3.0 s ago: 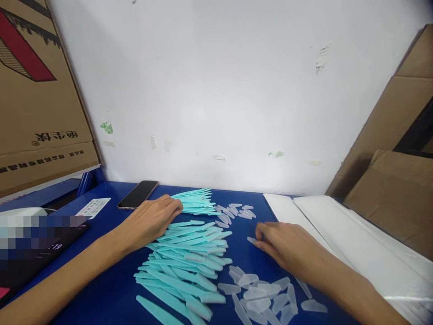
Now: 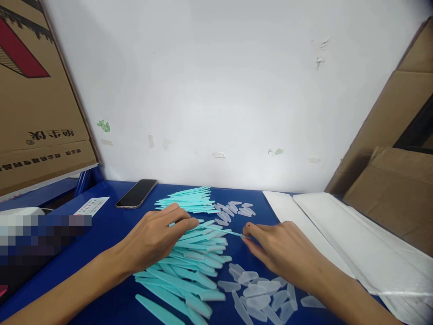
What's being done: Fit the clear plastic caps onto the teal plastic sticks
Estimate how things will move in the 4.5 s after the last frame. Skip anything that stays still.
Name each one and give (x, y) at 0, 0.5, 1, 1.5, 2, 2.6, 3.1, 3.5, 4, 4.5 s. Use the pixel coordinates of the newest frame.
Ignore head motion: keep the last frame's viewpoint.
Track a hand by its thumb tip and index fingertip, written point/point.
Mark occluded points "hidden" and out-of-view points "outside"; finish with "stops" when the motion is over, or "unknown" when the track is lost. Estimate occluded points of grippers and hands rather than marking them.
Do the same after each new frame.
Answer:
teal plastic stick: (210, 227) (209, 227) (205, 228) (205, 227) (200, 228) hidden hidden hidden hidden hidden
clear plastic cap: (246, 237) (240, 235) (235, 239) (232, 232) (224, 232) hidden hidden hidden hidden hidden
clear plastic cap: hidden hidden hidden hidden hidden hidden (221, 221) (240, 232) stops
left hand: (182, 223)/(197, 225) (185, 224)/(199, 222) (184, 223)/(195, 225) (183, 222)/(196, 225) (178, 222)/(184, 223) (181, 217)/(185, 221) (176, 210)/(180, 210) (178, 211)/(176, 212) stops
right hand: (247, 238)/(250, 240) (244, 237)/(238, 236) (240, 243)/(233, 240) (240, 241)/(229, 229) (244, 235)/(230, 226) (237, 241)/(225, 227) (234, 252)/(222, 219) (244, 232)/(238, 234) (245, 230)/(245, 234) (245, 228)/(246, 234)

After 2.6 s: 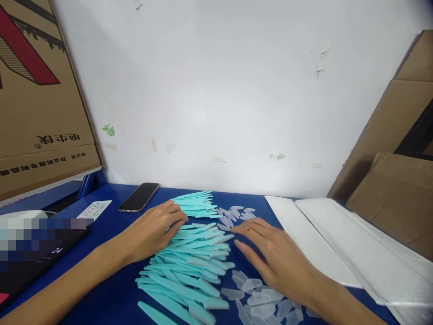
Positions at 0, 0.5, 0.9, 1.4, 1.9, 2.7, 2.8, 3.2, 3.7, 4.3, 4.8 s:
teal plastic stick: hidden hidden (196, 220) (198, 220) (197, 218) (194, 213) (195, 213) (200, 210) (207, 218) (212, 229) (212, 229)
clear plastic cap: hidden (224, 225) (243, 237) (246, 237) (246, 236) (244, 232) (244, 231) (245, 226) (246, 221) (241, 236) (239, 236)
left hand: (184, 221)/(188, 225) (179, 214)/(183, 214) (181, 215)/(179, 216) (179, 214)/(177, 217) (180, 213)/(178, 218) (180, 210)/(179, 213) (179, 208)/(179, 209) (182, 211)/(185, 207) (186, 218)/(191, 215) (191, 228)/(200, 225) (192, 230)/(204, 223)
right hand: (241, 246)/(229, 232) (238, 258)/(226, 223) (247, 237)/(241, 240) (248, 236)/(248, 240) (249, 234)/(249, 240) (248, 234)/(242, 233) (248, 233)/(241, 230) (251, 228)/(244, 224) (255, 226)/(242, 219) (249, 242)/(236, 232) (248, 243)/(235, 232)

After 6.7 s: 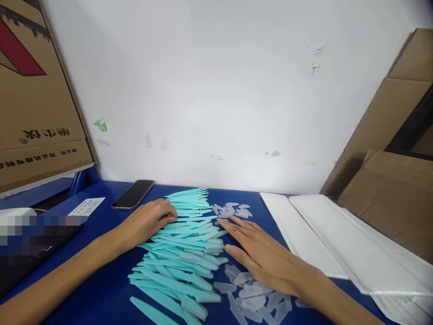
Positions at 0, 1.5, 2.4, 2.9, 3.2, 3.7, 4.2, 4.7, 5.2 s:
teal plastic stick: (191, 218) (197, 211) (212, 226) (211, 232) (209, 232) (201, 233) hidden hidden hidden
clear plastic cap: (221, 222) (245, 220) (240, 228) (238, 237) (236, 237) (221, 233) hidden hidden hidden
left hand: (178, 215)/(175, 220) (176, 212)/(183, 210) (183, 227)/(196, 223) (183, 229)/(197, 226) (185, 231)/(197, 226) (186, 228)/(194, 229) (185, 229)/(184, 235) (169, 211)/(169, 213) (169, 213)/(169, 216)
right hand: (230, 252)/(219, 222) (247, 221)/(244, 220) (243, 230)/(235, 227) (238, 243)/(233, 237) (238, 242)/(232, 235) (241, 250)/(231, 244) (236, 254)/(229, 250) (240, 252)/(237, 258) (238, 247)/(252, 264)

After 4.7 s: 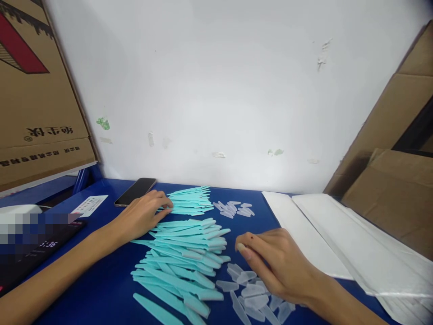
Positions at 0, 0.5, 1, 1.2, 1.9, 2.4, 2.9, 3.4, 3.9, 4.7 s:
teal plastic stick: hidden hidden hidden hidden hidden (190, 209) (202, 196) (207, 209) stops
clear plastic cap: hidden hidden hidden hidden hidden (245, 271) (242, 236) (244, 218) stops
left hand: (171, 209)/(171, 211) (171, 210)/(171, 213) (172, 210)/(174, 213) (173, 210)/(174, 213) (172, 209)/(174, 214) (176, 207)/(174, 211) (179, 197)/(179, 202) (183, 204)/(182, 209) stops
right hand: (244, 251)/(241, 256) (242, 246)/(255, 263) (240, 250)/(254, 269) (240, 251)/(253, 270) (238, 262)/(240, 265) (246, 273)/(244, 274) (245, 237)/(242, 237) (249, 222)/(241, 218) (248, 223)/(240, 219) (248, 224)/(242, 222)

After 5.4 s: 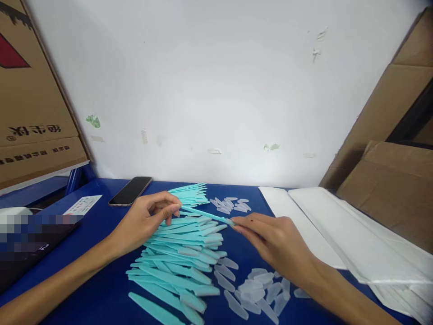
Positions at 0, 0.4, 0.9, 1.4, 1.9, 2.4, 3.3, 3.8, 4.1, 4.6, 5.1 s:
teal plastic stick: (205, 214) (205, 217) (206, 219) (206, 230) (196, 236) hidden hidden hidden hidden hidden hidden
clear plastic cap: (231, 223) (232, 227) (232, 226) (229, 236) (215, 238) hidden hidden hidden hidden hidden hidden
teal plastic stick: (184, 214) (184, 214) (184, 214) (184, 214) (184, 214) (184, 214) (184, 214) (182, 206) (182, 204) (195, 214) (199, 222)
clear plastic cap: (229, 264) (229, 264) (229, 264) (229, 264) (229, 264) (227, 255) (228, 252) (228, 252) (237, 238) (234, 233) (231, 232)
left hand: (181, 205)/(181, 211) (182, 206)/(183, 213) (183, 211)/(184, 217) (186, 229)/(194, 228) (176, 222)/(173, 228) (173, 211)/(174, 211) (169, 211)/(167, 214) (169, 203)/(169, 206) (175, 205)/(175, 202) (181, 216)/(188, 212) (184, 221)/(192, 218)
right hand: (239, 227)/(230, 222) (240, 233)/(230, 226) (241, 232)/(233, 225) (235, 239)/(228, 231) (229, 254)/(233, 259) (234, 254)/(236, 257) (238, 249)/(235, 249) (234, 251)/(236, 249) (243, 237)/(245, 241) (239, 233)/(238, 235) (237, 233)/(233, 235)

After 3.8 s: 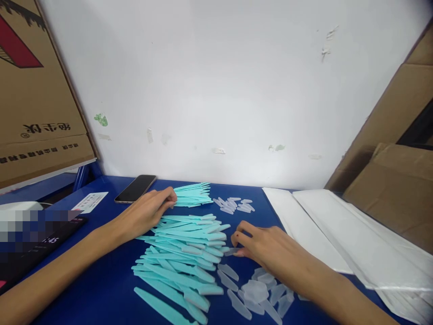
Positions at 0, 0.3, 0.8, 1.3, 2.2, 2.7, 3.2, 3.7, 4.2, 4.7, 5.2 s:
teal plastic stick: (186, 205) (187, 203) (200, 213) (204, 221) (207, 224) (210, 233) (208, 236) (195, 210) (195, 219) hidden hidden
clear plastic cap: (231, 252) (241, 238) (238, 232) (235, 232) (232, 231) (232, 237) (229, 239) (213, 209) (210, 217) hidden hidden
clear plastic cap: hidden hidden hidden hidden hidden hidden hidden hidden hidden (243, 270) (240, 254)
left hand: (173, 201)/(173, 204) (179, 204)/(180, 200) (185, 214)/(192, 211) (188, 220)/(196, 217) (192, 223)/(201, 220) (197, 232)/(209, 228) (197, 230)/(209, 229) (185, 217)/(198, 210) (190, 227)/(197, 225) (176, 202)/(180, 200) (176, 204)/(179, 197)
right hand: (237, 251)/(239, 249) (247, 237)/(249, 241) (243, 233)/(242, 235) (241, 233)/(237, 234) (240, 236)/(232, 233) (239, 241)/(229, 237) (236, 245)/(228, 238) (253, 213)/(246, 213) (269, 307)/(252, 274) (249, 278)/(245, 266) (244, 255)/(245, 256)

